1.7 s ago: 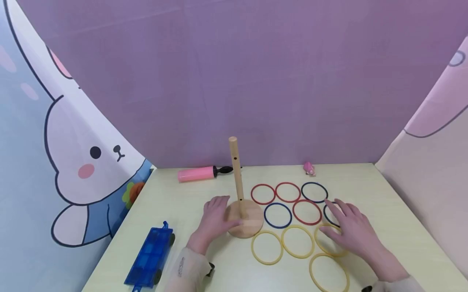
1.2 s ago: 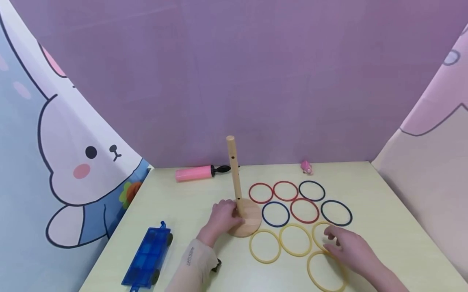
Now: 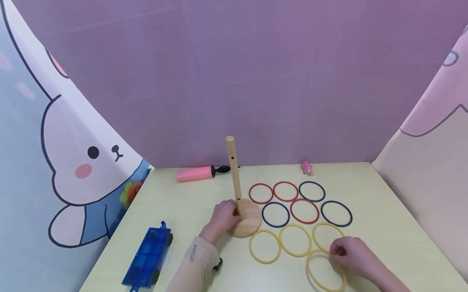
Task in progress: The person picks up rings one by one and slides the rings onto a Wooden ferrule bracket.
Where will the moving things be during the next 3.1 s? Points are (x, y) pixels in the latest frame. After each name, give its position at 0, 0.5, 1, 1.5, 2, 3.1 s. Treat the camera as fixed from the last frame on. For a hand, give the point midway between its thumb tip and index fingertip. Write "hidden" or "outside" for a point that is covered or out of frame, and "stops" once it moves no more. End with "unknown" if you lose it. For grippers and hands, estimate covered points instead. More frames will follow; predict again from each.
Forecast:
yellow plastic ring: (325, 271) (311, 248) (297, 223) (281, 198) (265, 180) (239, 150)
right hand: (331, 258) (316, 237) (305, 212) (293, 188) (277, 170) (254, 141)

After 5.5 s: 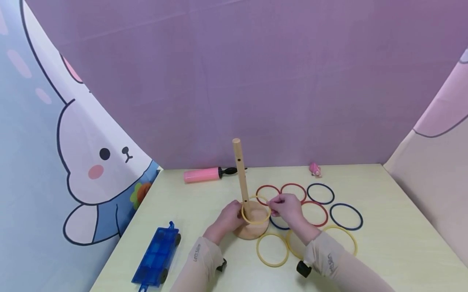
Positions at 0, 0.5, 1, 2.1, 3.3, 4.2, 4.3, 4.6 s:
yellow plastic ring: (256, 209) (255, 215) (251, 218) stops
yellow plastic ring: (339, 242) (339, 242) (339, 242) (339, 242) (339, 244) (322, 223) (319, 220) (314, 216)
right hand: (267, 205) (265, 209) (261, 212) (329, 222) (353, 241) (335, 218) (331, 215) (325, 209)

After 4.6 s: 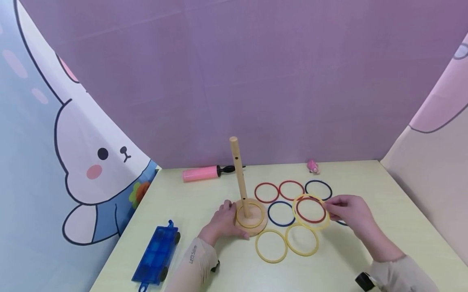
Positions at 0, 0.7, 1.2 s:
yellow plastic ring: (312, 213) (275, 192) (256, 171)
right hand: (323, 206) (288, 184) (269, 161)

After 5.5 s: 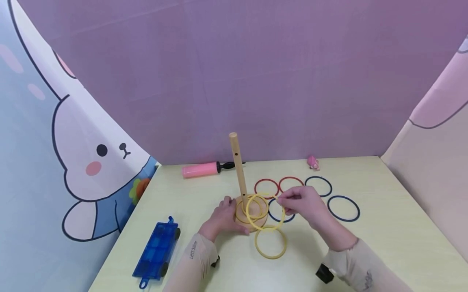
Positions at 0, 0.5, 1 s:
yellow plastic ring: (265, 212) (250, 176) (239, 146)
right hand: (277, 201) (264, 165) (255, 138)

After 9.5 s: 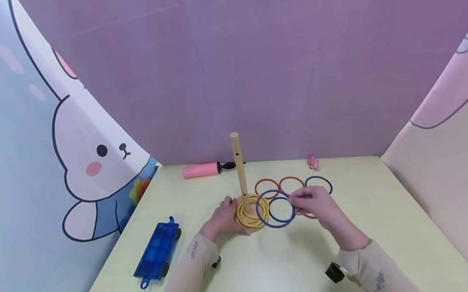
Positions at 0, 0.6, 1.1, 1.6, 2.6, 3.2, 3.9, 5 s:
blue plastic ring: (276, 208) (247, 166) (243, 153) (254, 200) (255, 211) stops
blue plastic ring: (282, 209) (282, 209) (282, 209) (282, 209) (282, 211) (284, 215) (277, 217) (238, 146)
right hand: (288, 201) (263, 157) (259, 147) (266, 197) (291, 206) (296, 212) (287, 209) (254, 138)

